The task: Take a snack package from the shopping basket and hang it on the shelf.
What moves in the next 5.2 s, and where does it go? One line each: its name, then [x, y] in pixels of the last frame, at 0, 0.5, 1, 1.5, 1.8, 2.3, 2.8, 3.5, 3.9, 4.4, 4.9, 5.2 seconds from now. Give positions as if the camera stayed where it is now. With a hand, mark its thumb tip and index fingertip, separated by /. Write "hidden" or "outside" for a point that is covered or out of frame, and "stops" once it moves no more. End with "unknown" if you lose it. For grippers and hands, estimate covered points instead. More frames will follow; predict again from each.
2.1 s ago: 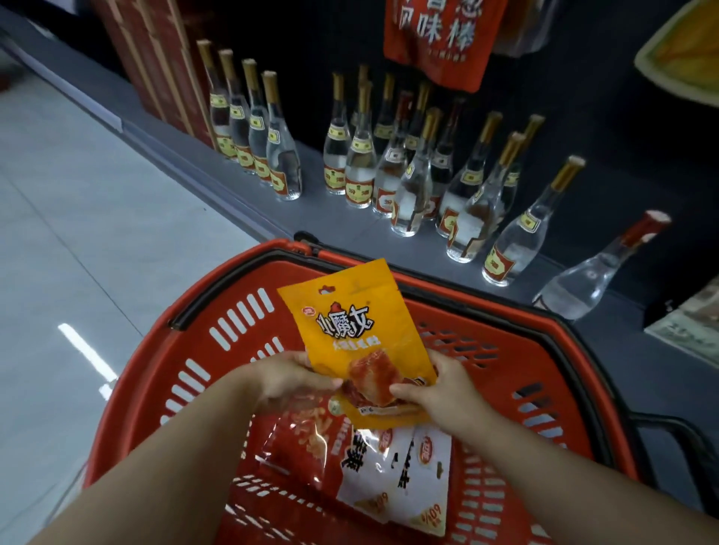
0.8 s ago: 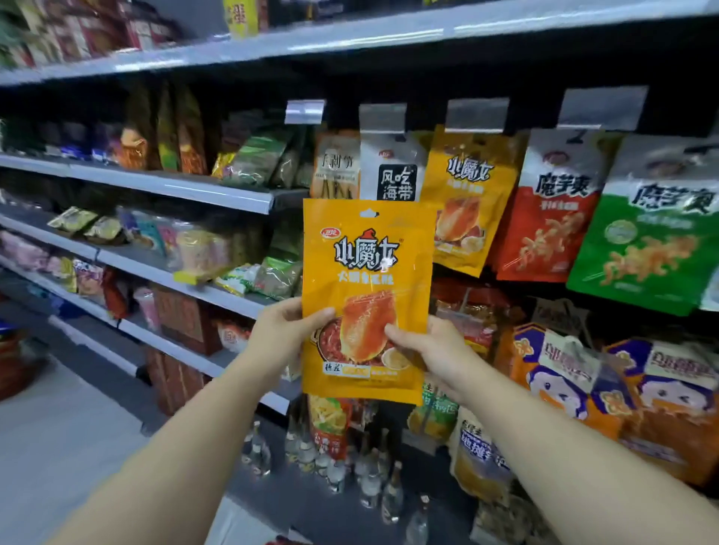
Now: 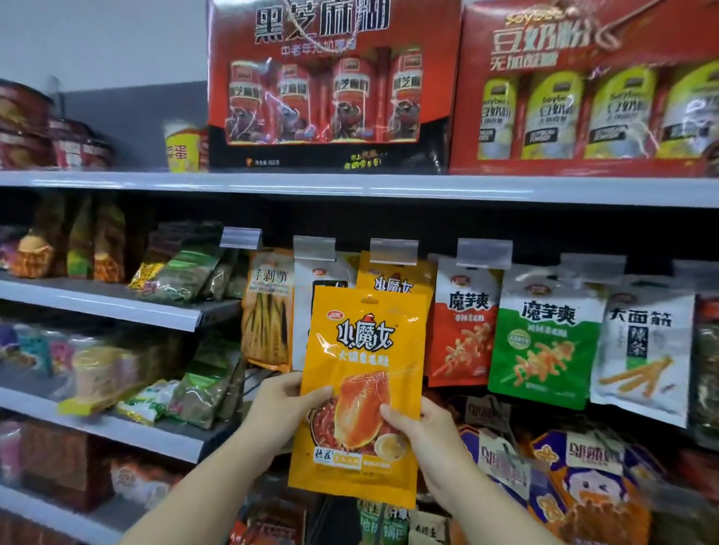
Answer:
yellow snack packet: [362, 393] [391, 350] [393, 330] [399, 334] [395, 329] [395, 325] [395, 322] [393, 312] stops
left hand: [331, 387]/[334, 384] [369, 335]/[371, 333] [367, 318]/[368, 314] [372, 323]/[373, 320] [370, 317]/[371, 316] [370, 316]/[370, 315] [357, 328]/[353, 329] [291, 402]/[289, 386] [225, 533]/[216, 516] outside outside outside
right hand: [380, 407]/[379, 399] [410, 350]/[411, 347] [404, 332]/[406, 328] [408, 337]/[408, 333] [404, 332]/[405, 329] [403, 328]/[403, 326] [403, 342]/[418, 335] [352, 423]/[357, 382] [297, 518]/[301, 484] outside outside outside

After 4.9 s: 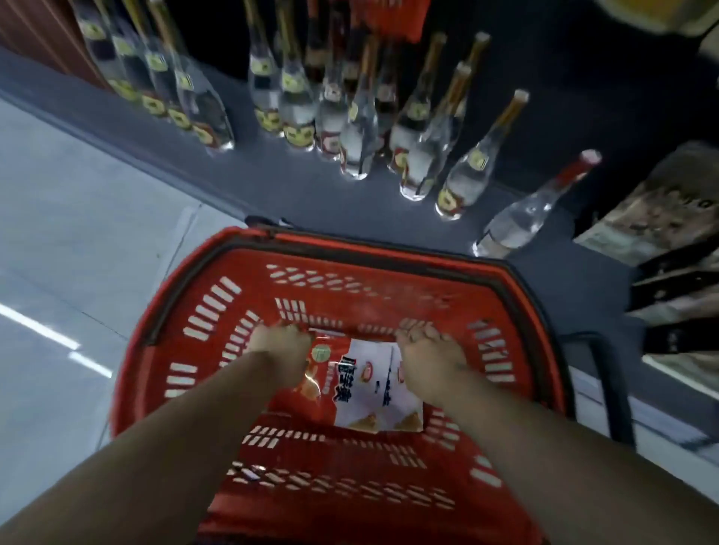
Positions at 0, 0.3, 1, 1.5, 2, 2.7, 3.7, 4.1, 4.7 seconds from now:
red and white snack packet: [335, 382] [335, 382] [329, 379] [337, 332] [350, 341] hidden hidden hidden hidden
left hand: [309, 356]/[304, 343] [318, 358]/[320, 345] [315, 364]/[323, 346] [306, 333]/[309, 320] [320, 351]/[326, 335] unknown
right hand: [410, 364]/[402, 325] [377, 359]/[378, 337] [360, 367]/[366, 350] [366, 357]/[368, 335] [378, 350]/[376, 343] unknown

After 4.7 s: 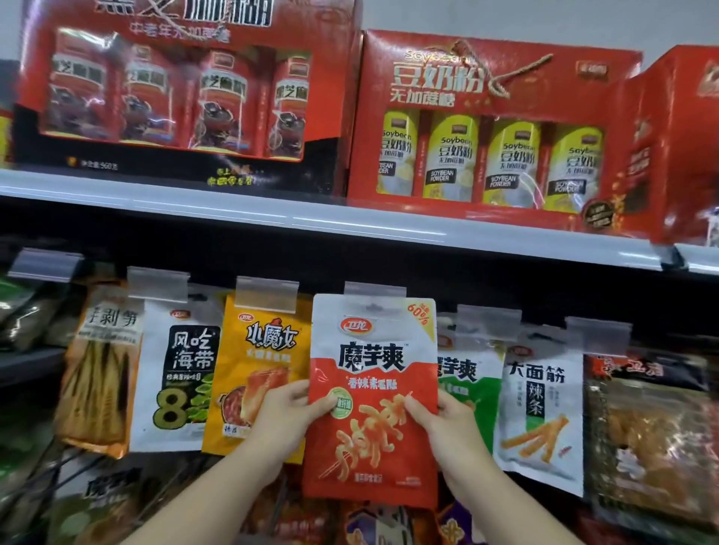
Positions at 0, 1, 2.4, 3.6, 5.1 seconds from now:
red and white snack packet: [372, 399] [367, 396] [366, 385] [307, 489] [307, 489]
left hand: [337, 397]/[339, 390] [336, 384]/[337, 380] [318, 392]/[309, 379] outside outside
right hand: [405, 399]/[400, 392] [399, 391]/[391, 389] [399, 399]/[411, 385] outside outside

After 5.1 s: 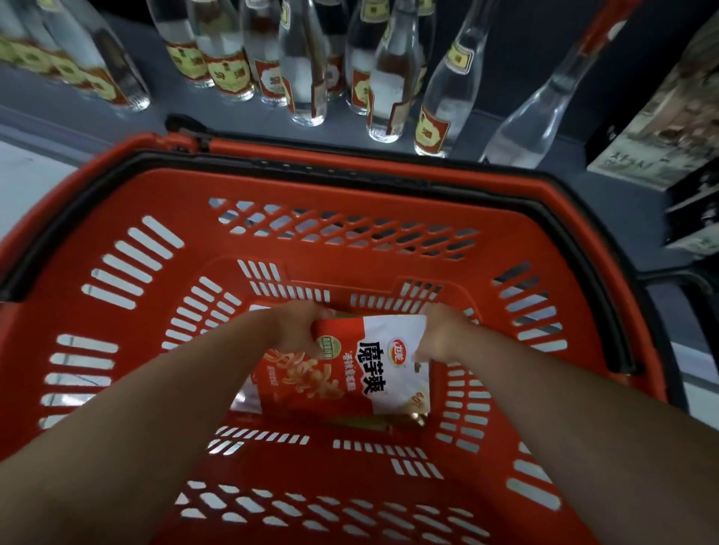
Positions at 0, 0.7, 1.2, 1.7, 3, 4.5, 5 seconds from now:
red and white snack packet: [343, 365] [308, 230] hidden hidden hidden hidden hidden
left hand: [324, 355]/[334, 335] [286, 278]/[293, 261] unknown
right hand: [413, 359]/[424, 333] [358, 273]/[357, 249] unknown

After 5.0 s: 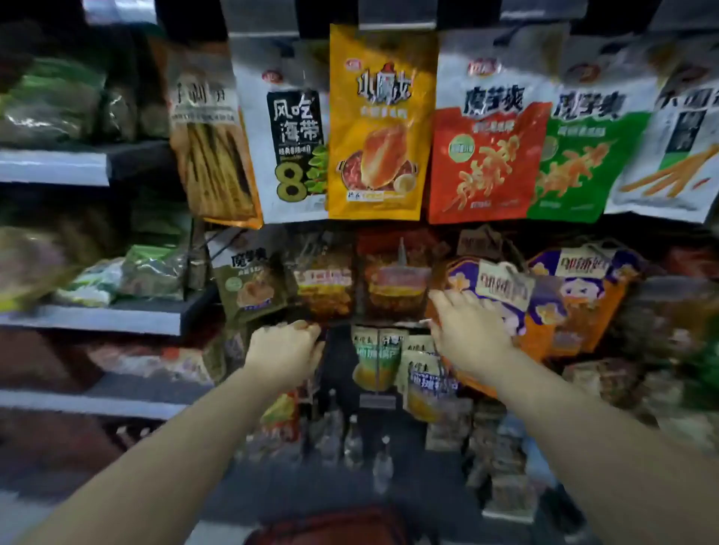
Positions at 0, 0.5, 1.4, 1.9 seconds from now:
left hand: [327, 334]/[321, 329] [285, 520]/[283, 510] outside outside
right hand: [431, 316]/[430, 290] [367, 511]/[366, 482] outside outside

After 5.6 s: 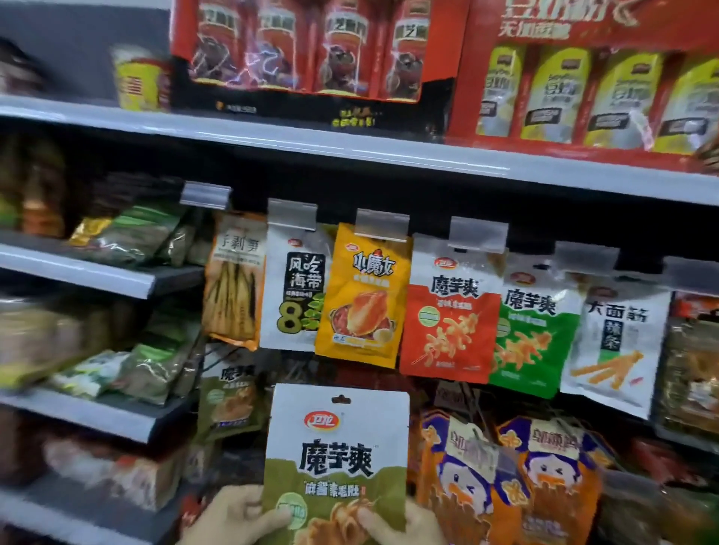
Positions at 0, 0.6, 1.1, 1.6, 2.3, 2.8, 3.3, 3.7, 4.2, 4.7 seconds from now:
olive green and white snack packet: hidden hidden hidden [223, 453] [237, 429] [254, 416] [257, 404] [258, 406] [244, 401] [244, 401]

